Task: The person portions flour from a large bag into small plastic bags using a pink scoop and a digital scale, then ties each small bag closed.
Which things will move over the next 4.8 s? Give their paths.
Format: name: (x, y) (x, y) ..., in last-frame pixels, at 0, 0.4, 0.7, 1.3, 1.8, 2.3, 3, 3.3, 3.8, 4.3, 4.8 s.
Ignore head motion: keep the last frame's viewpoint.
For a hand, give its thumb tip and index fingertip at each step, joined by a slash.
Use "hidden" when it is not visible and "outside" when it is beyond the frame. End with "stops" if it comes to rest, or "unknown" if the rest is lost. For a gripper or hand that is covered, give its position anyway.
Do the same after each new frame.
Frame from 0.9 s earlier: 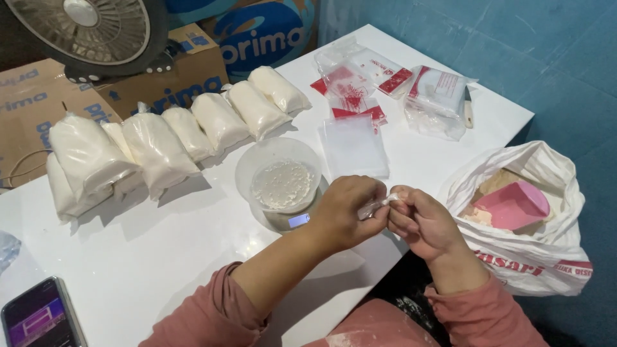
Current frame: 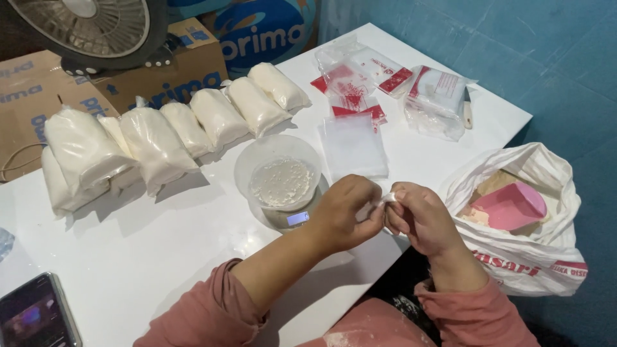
knotted small bag of flour: (370, 212) (370, 212) (375, 212) (377, 211) (382, 204) (364, 164) (197, 90) (193, 108) (201, 117) stops
left hand: (382, 205)/(378, 203) (382, 207)/(379, 197) (387, 210)/(384, 191) (389, 245)/(374, 191) (381, 230)/(371, 195) (359, 194)/(349, 165) (189, 95)/(171, 91) (206, 126)/(192, 117) (251, 155)/(238, 144) (266, 163)/(255, 144) (391, 203)/(388, 169)
right hand: (395, 193)/(399, 212) (387, 185)/(389, 219) (402, 183)/(402, 220) (373, 193)/(381, 192) (381, 213)/(390, 192) (367, 192)/(371, 151) (195, 84)/(214, 87) (202, 120)/(217, 103) (291, 152)/(296, 131) (312, 161)/(320, 144) (385, 195)/(382, 163)

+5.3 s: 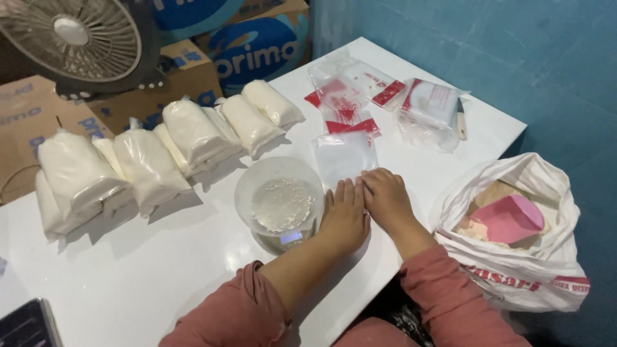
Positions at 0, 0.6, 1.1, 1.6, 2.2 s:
right hand: (360, 185)/(358, 180) (370, 179)/(368, 174) (390, 169)/(389, 167) (370, 178)/(370, 179) (377, 180)/(373, 177)

